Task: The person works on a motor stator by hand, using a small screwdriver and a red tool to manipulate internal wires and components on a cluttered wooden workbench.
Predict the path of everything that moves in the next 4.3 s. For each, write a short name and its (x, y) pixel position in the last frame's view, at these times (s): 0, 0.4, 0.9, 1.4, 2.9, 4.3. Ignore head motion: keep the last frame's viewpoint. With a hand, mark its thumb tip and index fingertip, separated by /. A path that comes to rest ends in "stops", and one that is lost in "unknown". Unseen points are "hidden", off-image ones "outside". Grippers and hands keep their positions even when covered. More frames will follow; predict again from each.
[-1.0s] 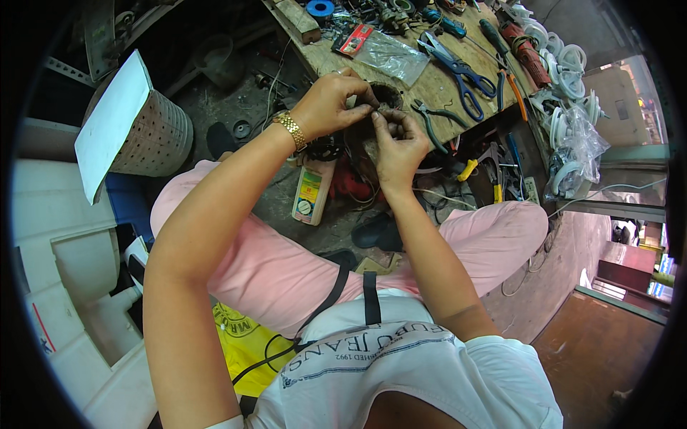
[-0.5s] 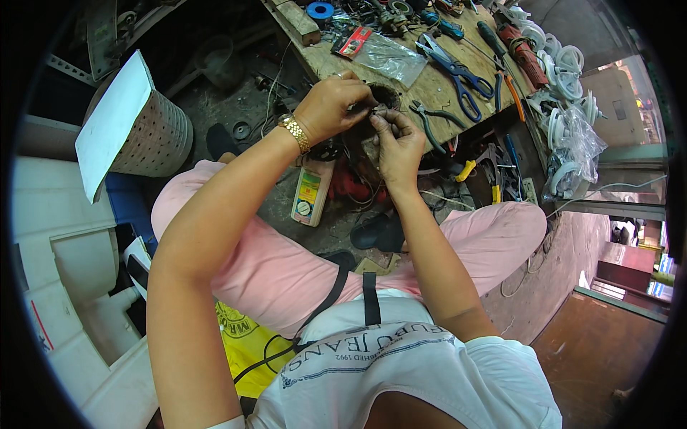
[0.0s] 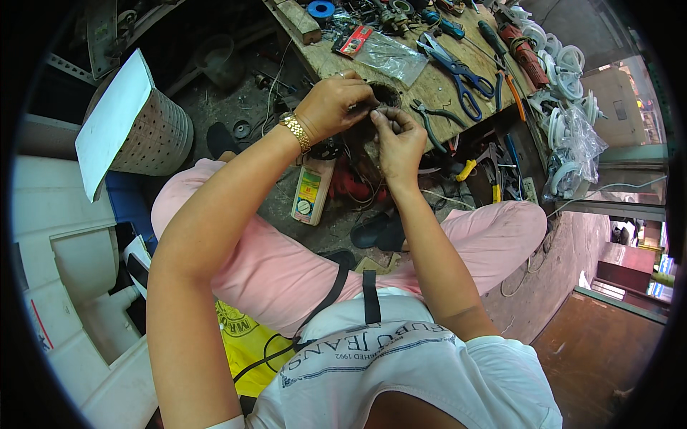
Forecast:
left hand: (364, 109)/(369, 101) (363, 108)/(367, 99) (364, 107)/(366, 98) (367, 112)/(369, 100) (369, 113)/(368, 95) (358, 123)/(373, 103)
right hand: (372, 113)/(374, 113) (377, 112)/(381, 107) (376, 106)/(381, 101) (375, 109)/(379, 105) (379, 114)/(379, 105) (389, 105)/(390, 102)

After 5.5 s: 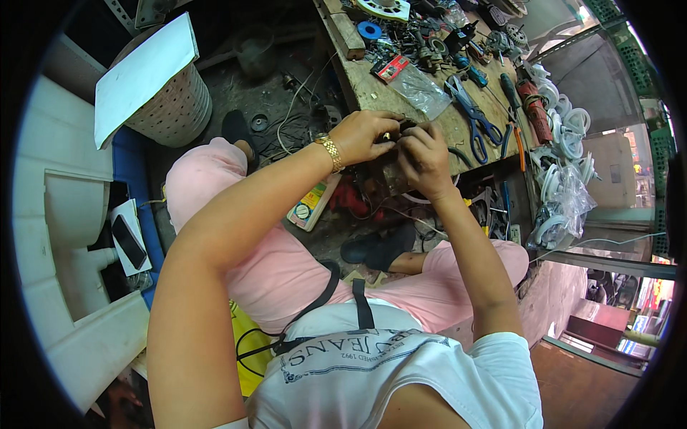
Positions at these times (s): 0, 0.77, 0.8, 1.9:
right hand: (401, 151)/(401, 143) (410, 134)/(414, 131) (410, 136)/(413, 131) (417, 165)/(423, 144)

